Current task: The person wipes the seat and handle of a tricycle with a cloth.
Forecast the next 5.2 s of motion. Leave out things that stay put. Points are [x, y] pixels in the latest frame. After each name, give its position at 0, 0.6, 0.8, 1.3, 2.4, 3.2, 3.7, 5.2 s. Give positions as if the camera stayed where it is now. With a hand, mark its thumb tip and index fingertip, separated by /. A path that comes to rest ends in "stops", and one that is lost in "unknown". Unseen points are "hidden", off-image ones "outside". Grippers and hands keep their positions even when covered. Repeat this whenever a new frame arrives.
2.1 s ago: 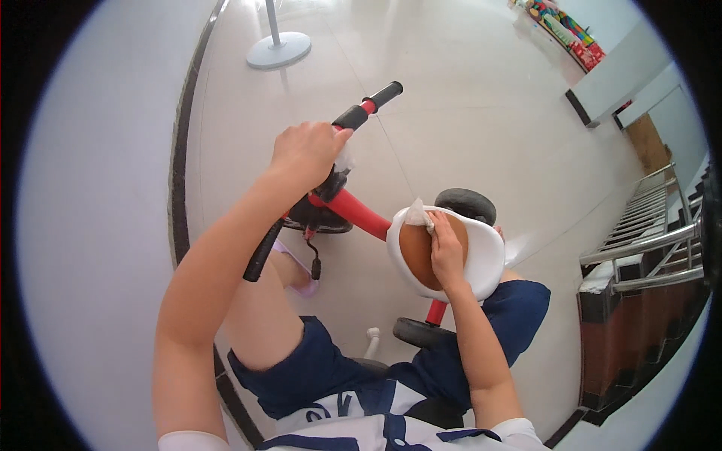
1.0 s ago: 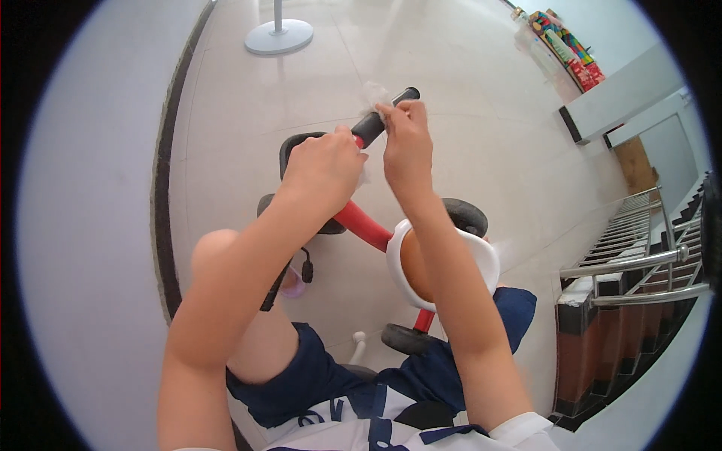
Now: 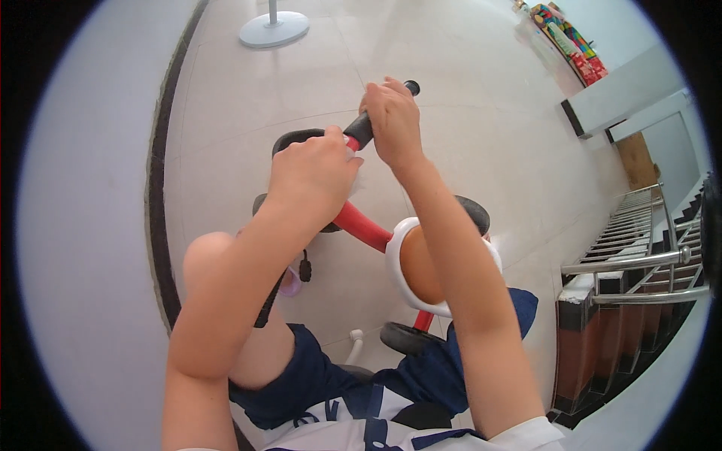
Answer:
white wiping cloth: [383, 103] [403, 105] [390, 120] [364, 113] [369, 112] [365, 117] [363, 120] [318, 171]
white wiping cloth: [359, 171] [364, 172] [362, 176] hidden [371, 184] [368, 166] [364, 168] [290, 108]
left hand: [352, 161]/[327, 158] [353, 161]/[336, 157] [357, 160]/[336, 157] [362, 166]/[341, 159] [366, 165]/[345, 162] [360, 143]/[343, 155] [358, 152]/[335, 166] [257, 101]/[279, 123]
right hand: [363, 97]/[363, 109] [391, 128]/[392, 109] [409, 115]/[378, 116] [405, 95]/[377, 104] [375, 102]/[371, 104] [370, 91]/[372, 119] [376, 120]/[364, 113] [334, 185]/[326, 179]

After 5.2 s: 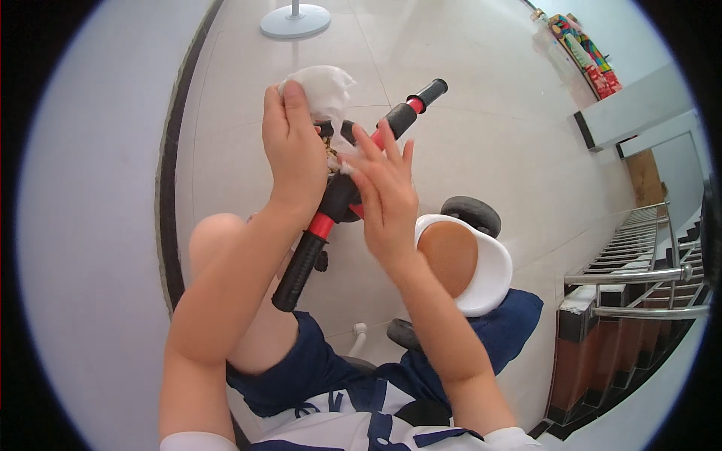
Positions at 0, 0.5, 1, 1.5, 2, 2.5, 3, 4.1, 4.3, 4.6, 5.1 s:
red tricycle with white and brown seat: [386, 216] [390, 229] [393, 225] [411, 226] stops
white wiping cloth: [343, 154] [306, 202] [328, 231] [327, 158] [324, 148] [323, 153] [318, 151] stops
white wiping cloth: [322, 90] [301, 82] [306, 126] [288, 231] [296, 232] [284, 243] [299, 223] [284, 256] [285, 245] [290, 266] [291, 288]
left hand: [289, 80]/[308, 104] [278, 71]/[292, 77] [294, 117]/[297, 104] [292, 267]/[293, 239] [296, 266]/[298, 224] [293, 261]/[282, 230] [305, 268]/[313, 215] [313, 224]/[320, 226] [329, 245]/[310, 220] [287, 270]/[282, 206] [290, 248]/[292, 259]
right hand: [358, 168]/[350, 163] [313, 227]/[313, 200] [355, 247]/[343, 228] [336, 156]/[335, 154] [326, 153]/[330, 153] [325, 157]/[333, 159] [322, 154]/[326, 155] [324, 153]/[331, 153] [327, 152]/[334, 153] [322, 153]/[329, 153] [324, 150]/[328, 150]

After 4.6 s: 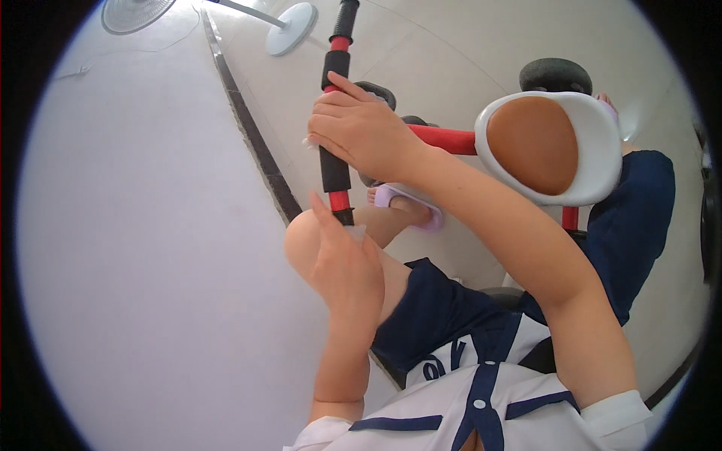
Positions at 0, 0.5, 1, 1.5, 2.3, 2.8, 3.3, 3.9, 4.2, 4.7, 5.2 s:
red tricycle with white and brown seat: [447, 140] [449, 138] [449, 143] [454, 139] [424, 142] [415, 151] [409, 153] stops
white wiping cloth: [310, 141] [310, 139] [316, 141] [317, 141] [327, 97] [324, 103] [329, 42] [373, 18] [348, 27] [346, 12] [401, 49]
white wiping cloth: [354, 233] [359, 251] [344, 218] [341, 288] [353, 160] [366, 169] stops
left hand: [359, 237]/[317, 195] [336, 223]/[357, 226] [367, 205]/[357, 188] [356, 272]/[330, 249] [365, 154]/[356, 171] [378, 171]/[358, 175] stops
right hand: [315, 140]/[323, 134] [315, 137]/[320, 133] [320, 138]/[325, 132] [316, 140]/[327, 136] [324, 89]/[332, 89] [326, 82]/[332, 85] [348, 43]/[334, 43] [380, 23]/[368, 19] [341, 13]/[344, 17] [347, 14]/[343, 19] [408, 29]/[390, 30]

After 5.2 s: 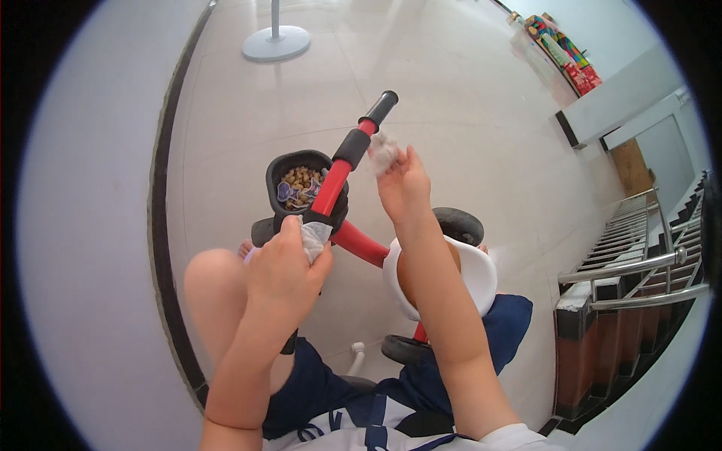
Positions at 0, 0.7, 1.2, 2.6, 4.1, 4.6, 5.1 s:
red tricycle with white and brown seat: [360, 244] [358, 243] [357, 245] [365, 242] [379, 249] [372, 245] [368, 243]
white wiping cloth: [384, 152] [387, 93] [368, 127] [365, 91] hidden [354, 223] [355, 222]
white wiping cloth: [315, 239] [315, 243] [312, 241] [309, 239] [281, 232] [289, 230] [289, 230]
left hand: [325, 246]/[302, 242] [322, 252]/[301, 238] [321, 250]/[300, 239] [322, 247]/[303, 240] [303, 238]/[283, 233] [304, 236]/[285, 235] [310, 235]/[293, 236]
right hand: [404, 143]/[388, 131] [406, 90]/[388, 84] [390, 120]/[371, 119] [378, 85]/[364, 91] [319, 232]/[336, 203] [332, 245]/[353, 218] [345, 249]/[355, 223]

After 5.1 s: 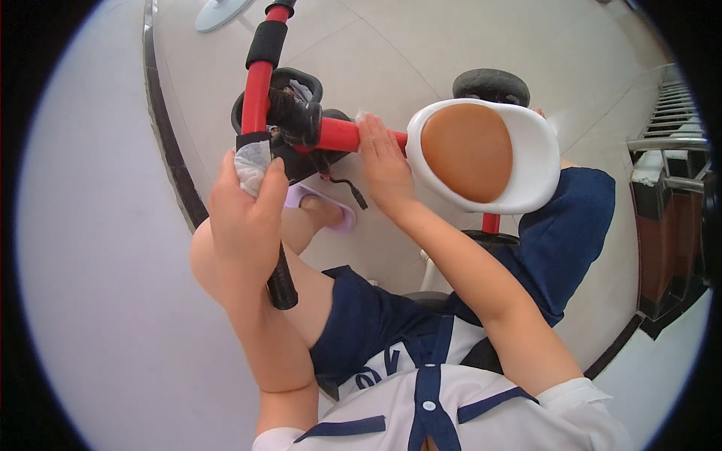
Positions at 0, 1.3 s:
white wiping cloth: [362, 118] [380, 100]
right hand: [365, 152]/[362, 120] [342, 116]/[344, 117]

